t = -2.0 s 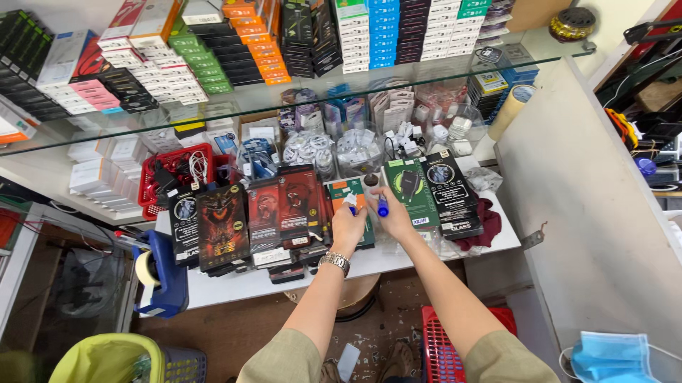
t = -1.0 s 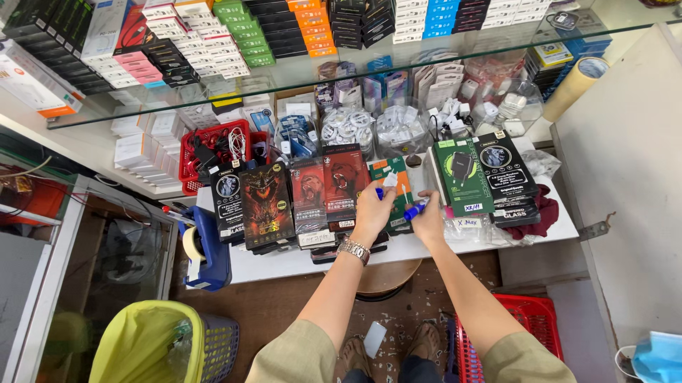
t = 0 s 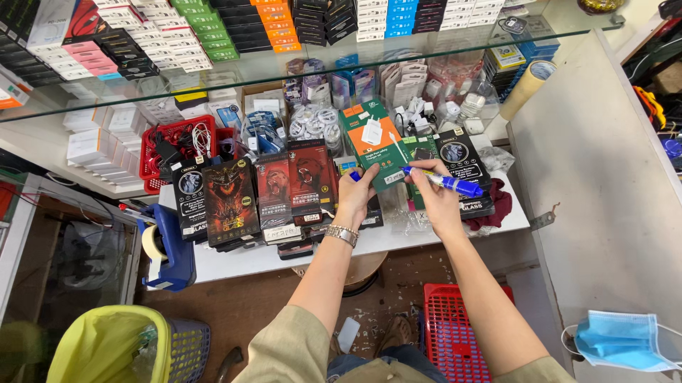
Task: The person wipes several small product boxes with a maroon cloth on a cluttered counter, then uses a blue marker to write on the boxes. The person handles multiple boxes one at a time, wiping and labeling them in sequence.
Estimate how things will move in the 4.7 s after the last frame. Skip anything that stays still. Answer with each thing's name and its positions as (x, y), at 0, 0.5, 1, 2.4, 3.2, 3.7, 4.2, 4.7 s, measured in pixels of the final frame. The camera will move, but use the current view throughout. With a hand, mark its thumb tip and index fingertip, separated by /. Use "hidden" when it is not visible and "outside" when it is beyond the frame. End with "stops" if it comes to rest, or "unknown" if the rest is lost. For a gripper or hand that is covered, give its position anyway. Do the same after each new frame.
blue marker: (443, 181) (427, 183) (423, 183) (432, 185) (442, 182) (438, 182) (459, 175) (446, 146)
green and orange charger box: (376, 141) (372, 142) (369, 144) (372, 148) (373, 147) (373, 147) (374, 150) (397, 160)
left hand: (376, 166)/(365, 175) (374, 167)/(362, 178) (371, 168)/(362, 178) (372, 168)/(364, 178) (372, 168)/(365, 176) (372, 168)/(363, 178) (372, 168)/(368, 175) (361, 163)/(359, 164)
right hand: (416, 173)/(413, 167) (398, 180)/(403, 181) (394, 182)/(399, 183) (401, 179)/(407, 183) (409, 174)/(414, 176) (407, 176)/(413, 178) (425, 161)/(428, 161) (415, 150)/(412, 154)

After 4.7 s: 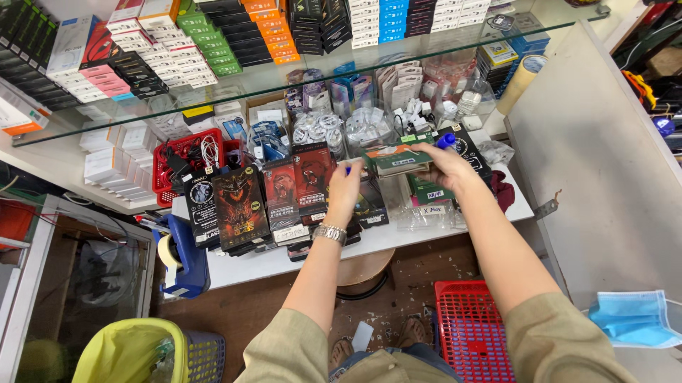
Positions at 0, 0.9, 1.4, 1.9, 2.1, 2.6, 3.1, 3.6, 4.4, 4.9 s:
blue marker: (444, 141) (437, 145) (425, 156) (444, 151) (452, 148) (452, 142) (456, 141) (449, 137) (490, 146) (474, 145)
blue marker cap: (347, 170) (361, 173) (353, 170) (354, 179) (352, 182) (354, 186) (354, 182) (360, 173) (354, 181) (366, 181)
green and orange charger box: (397, 157) (388, 145) (384, 143) (401, 128) (409, 122) (408, 115) (412, 113) (406, 113) (454, 139) (444, 162)
left hand: (362, 161)/(361, 163) (378, 163)/(366, 174) (373, 158)/(365, 165) (374, 165)/(363, 172) (377, 174)/(362, 179) (381, 184)/(364, 182) (381, 177)/(364, 182) (387, 169)/(370, 173) (378, 176)/(361, 182) (391, 175)/(373, 181)
right hand: (415, 147)/(412, 151) (410, 141)/(410, 142) (401, 147)/(413, 145) (420, 138)/(431, 133) (427, 136)/(438, 129) (428, 129)/(439, 120) (431, 128)/(443, 119) (427, 127)/(436, 117) (469, 146)/(477, 136) (452, 145)/(457, 135)

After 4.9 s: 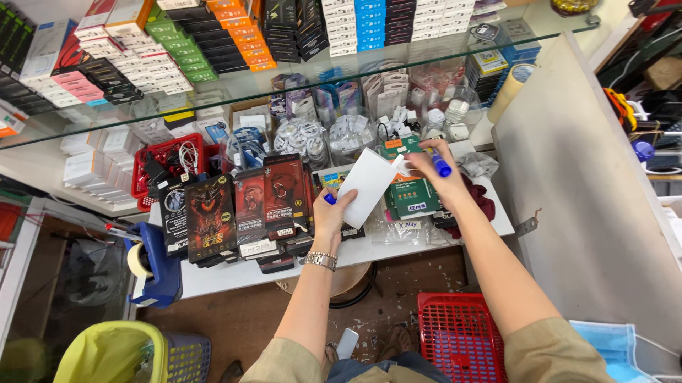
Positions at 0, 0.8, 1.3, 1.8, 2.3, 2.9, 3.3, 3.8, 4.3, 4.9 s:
blue marker: (439, 163) (445, 151) (403, 170) (496, 241) (483, 230) (442, 198) (491, 205) (384, 216) (365, 218) (357, 220)
blue marker cap: (330, 198) (315, 209) (335, 195) (385, 208) (385, 212) (386, 216) (386, 218) (319, 205) (326, 216) (335, 230)
green and orange charger box: (409, 179) (409, 179) (409, 179) (409, 179) (409, 179) (405, 174) (384, 180) stops
white screen protector sleeve: (364, 187) (358, 206) (375, 206) (461, 240) (446, 226) hidden hidden hidden hidden hidden
left hand: (355, 192)/(338, 198) (343, 208)/(321, 215) (365, 200)/(340, 202) (402, 213)/(395, 216) (405, 201)/(403, 202) (407, 198)/(405, 198) (399, 224)/(393, 224) (332, 204)/(326, 202) (336, 218)/(332, 216) (342, 233)/(336, 228)
right hand: (416, 162)/(423, 151) (416, 143)/(437, 126) (400, 179)/(409, 156) (482, 244)/(500, 233) (468, 232)/(482, 226) (431, 198)/(447, 196) (474, 187)/(467, 184) (366, 200)/(362, 194) (350, 213)/(353, 203) (359, 225)/(357, 205)

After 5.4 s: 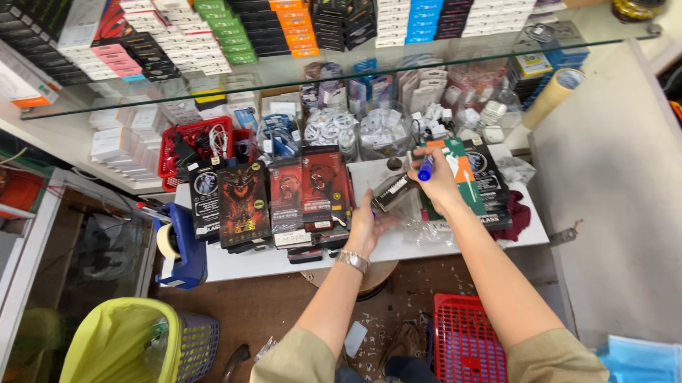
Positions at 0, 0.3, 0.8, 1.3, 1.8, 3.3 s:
blue marker: (426, 167) (447, 162) (491, 193) (480, 197) (481, 196) (521, 184)
blue marker cap: (379, 210) (381, 201) (381, 183) (395, 195) (393, 196) (384, 192)
black and yellow product box: (392, 193) (407, 182) (406, 167) (412, 172) (412, 173) (397, 184)
left hand: (369, 191)/(380, 202) (384, 183)/(395, 183) (398, 175)/(405, 177) (402, 176)/(410, 182) (400, 177)/(408, 180) (396, 194)/(382, 193)
right hand: (407, 174)/(416, 153) (426, 170)/(434, 149) (451, 189)/(453, 186) (445, 192)/(449, 189) (443, 191)/(449, 190) (500, 168)/(499, 159)

